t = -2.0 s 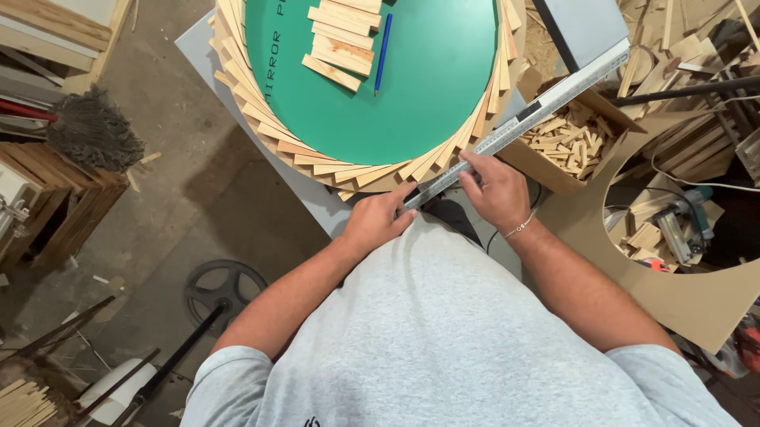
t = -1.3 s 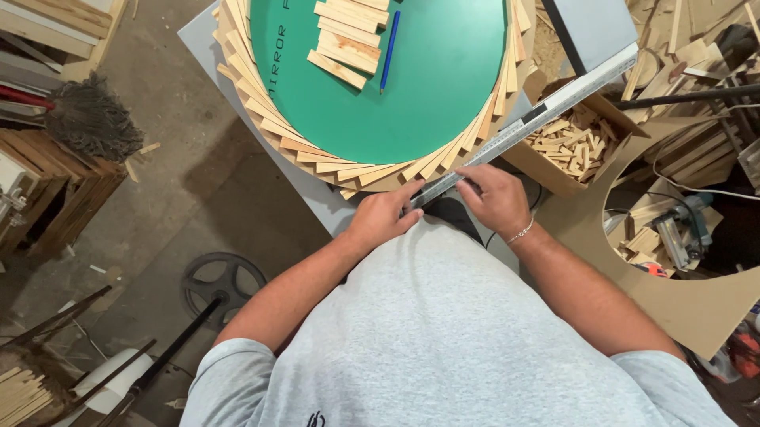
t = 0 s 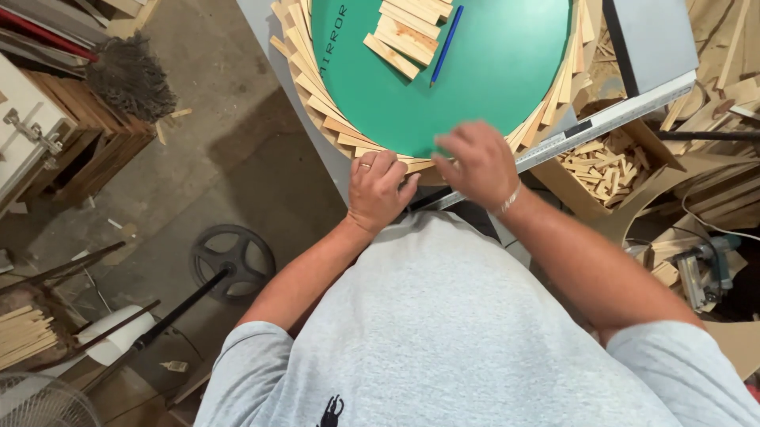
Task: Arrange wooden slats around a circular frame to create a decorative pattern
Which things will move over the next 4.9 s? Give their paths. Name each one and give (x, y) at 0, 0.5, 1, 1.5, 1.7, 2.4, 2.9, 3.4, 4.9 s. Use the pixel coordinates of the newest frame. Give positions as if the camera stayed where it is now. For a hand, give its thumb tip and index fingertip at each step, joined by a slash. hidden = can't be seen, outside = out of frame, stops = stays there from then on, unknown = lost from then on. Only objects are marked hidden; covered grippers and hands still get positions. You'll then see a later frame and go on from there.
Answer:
pale wooden slat: (391, 57) (386, 56) (417, 142) (438, 181) (425, 180) (435, 173) stops
left hand: (419, 172)/(402, 176) (395, 186)/(386, 196) (430, 197)/(409, 179) (428, 204)/(419, 195) (409, 200)/(403, 191) (418, 187)/(412, 181) (415, 203)/(409, 187) (421, 202)/(417, 182) (389, 195)/(377, 171)
right hand: (433, 155)/(440, 145) (393, 80)/(400, 68) (409, 167)/(427, 157) (430, 205)/(437, 188) (446, 224)/(447, 212) (451, 214)/(449, 205) (450, 216)/(448, 204) (453, 217)/(448, 197) (460, 216)/(457, 187)

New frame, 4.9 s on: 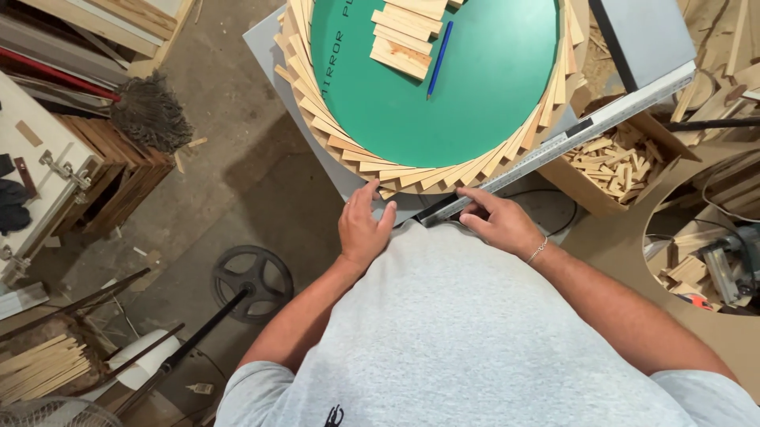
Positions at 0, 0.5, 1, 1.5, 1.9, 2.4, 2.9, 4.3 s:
round green mirror with wooden frame: (435, 56) (435, 56) (435, 56) (435, 56) (435, 56) (434, 46) (423, 47) (443, 39)
left hand: (393, 205)/(379, 182) (392, 206)/(378, 184) (388, 202)/(376, 181) (392, 201)/(388, 201) (332, 167)/(333, 164) (334, 169)/(351, 170) (294, 129)/(311, 130) (327, 167)/(352, 159)
right hand: (464, 221)/(459, 192) (464, 220)/(459, 191) (464, 221)/(459, 197) (482, 198)/(480, 197) (607, 58)/(604, 60) outside (577, 34)/(574, 48) (577, 54)/(586, 58)

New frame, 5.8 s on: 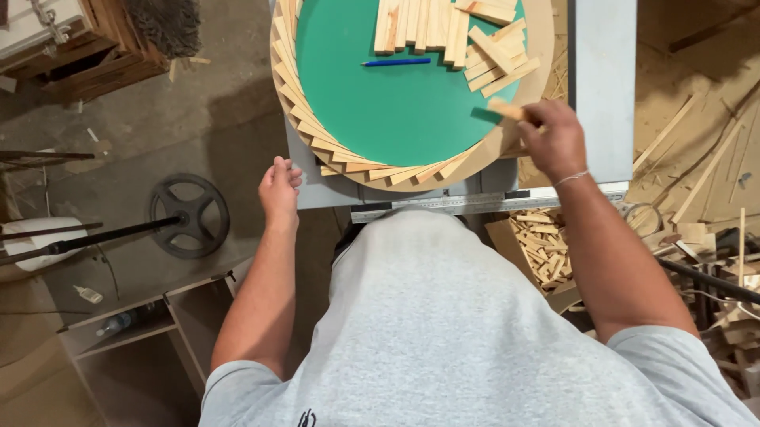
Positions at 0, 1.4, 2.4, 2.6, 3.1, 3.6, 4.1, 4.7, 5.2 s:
orange-streaked wooden slat: (511, 111) (580, 37) (417, 113) stops
pale wooden slat: (511, 77) (511, 77) (511, 77) (511, 77) (511, 77) (478, 148) (458, 169) (433, 171) (426, 167)
left hand: (278, 159)/(291, 163) (300, 168)/(262, 146) (276, 145)/(296, 145) (263, 122)/(300, 133) (242, 52)/(295, 77) (270, 110)/(268, 108) (404, 149)/(406, 139) (389, 137)/(383, 128) (359, 210)/(365, 198)
right hand: (516, 124)/(522, 114) (571, 55)/(575, 46) (553, 56)/(549, 58) (548, 61)/(545, 64) (523, 132)/(529, 126) (484, 163)/(503, 162) (459, 184)/(452, 196) (425, 177)/(442, 180) (438, 167)/(449, 169)

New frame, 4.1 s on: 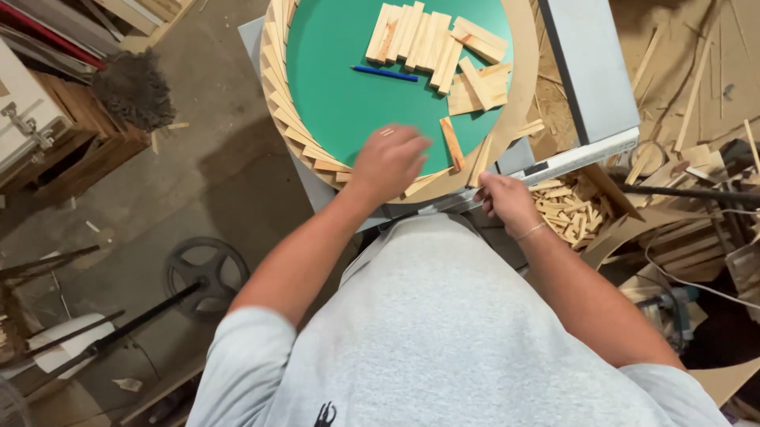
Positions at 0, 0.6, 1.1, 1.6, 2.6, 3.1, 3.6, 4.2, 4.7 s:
pale wooden slat: (481, 160) (459, 170) (450, 168) stops
pale wooden slat: (476, 83) (476, 83) (476, 83) (464, 72) (469, 158) stops
pale wooden slat: (479, 107) (479, 107) (479, 107) (479, 107) (479, 107) (479, 107) (470, 107) (492, 144) (482, 142)
left hand: (429, 156)/(428, 147) (408, 149)/(400, 142) (399, 227)/(401, 213) (382, 222)/(386, 216) (384, 221)/(386, 214) (375, 224)/(378, 217) (372, 224)/(374, 220) (379, 227)/(381, 221) (378, 228)/(379, 221)
right hand: (483, 174)/(478, 188) (452, 177)/(467, 174) (462, 163)/(471, 163) (470, 83)/(457, 84) (466, 163)/(472, 164) (478, 148)/(488, 148) (486, 108)/(494, 109) (491, 156)/(498, 153) (480, 154)/(485, 152)

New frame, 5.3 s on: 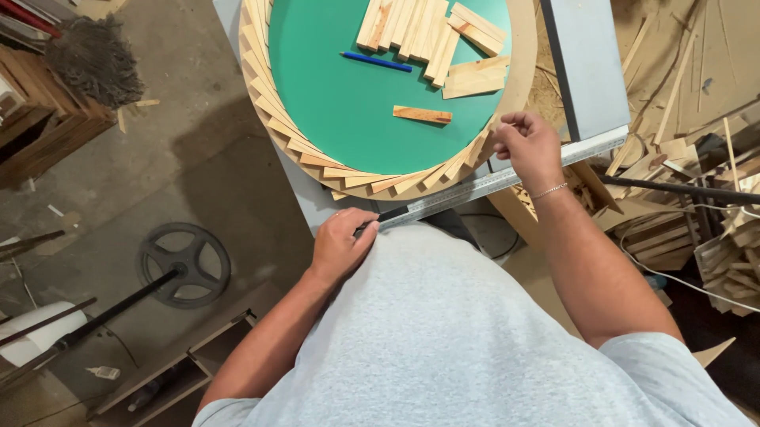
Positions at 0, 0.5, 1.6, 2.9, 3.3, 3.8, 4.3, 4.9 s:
pale wooden slat: (474, 89) (468, 90) (497, 120) (495, 124) (502, 122) (514, 108) stops
left hand: (375, 223)/(379, 220) (376, 215)/(378, 214) (373, 210)/(378, 207) (367, 215)/(370, 214) (375, 214)/(378, 211) (400, 220)/(403, 205) (406, 217)/(408, 201) (402, 222)/(405, 201)
right hand: (501, 127)/(504, 121) (493, 97)/(492, 88) (496, 136)/(498, 139) (500, 95)/(514, 98) (508, 93)/(511, 102) (522, 81)/(536, 84) (453, 192)/(453, 181) (432, 216)/(423, 190)

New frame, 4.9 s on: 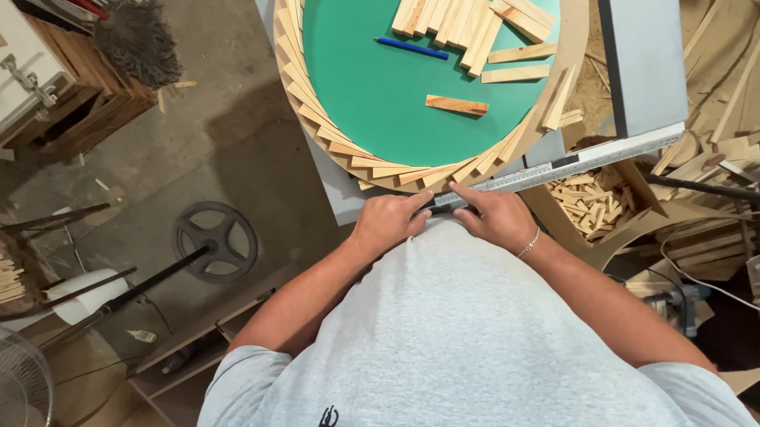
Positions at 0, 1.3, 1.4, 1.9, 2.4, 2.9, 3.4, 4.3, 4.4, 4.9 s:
pale wooden slat: (559, 97) (559, 97) (559, 97) (559, 97) (559, 97) (573, 103) (440, 208) (439, 192) (442, 190) (446, 182)
left hand: (427, 217)/(431, 196) (386, 201)/(381, 177) (385, 202)/(381, 178) (382, 201)/(376, 176) (361, 188)/(352, 157) (368, 193)/(363, 167) (434, 236)/(431, 211) (433, 220)/(425, 202) stops
right hand: (458, 214)/(450, 186) (439, 174)/(445, 172) (437, 175)/(443, 172) (468, 156)/(472, 137) (573, 116)/(589, 100) (561, 126)/(563, 134) (434, 229)/(443, 227) (444, 209)/(448, 215) (447, 213)/(450, 218) (472, 197)/(476, 187)

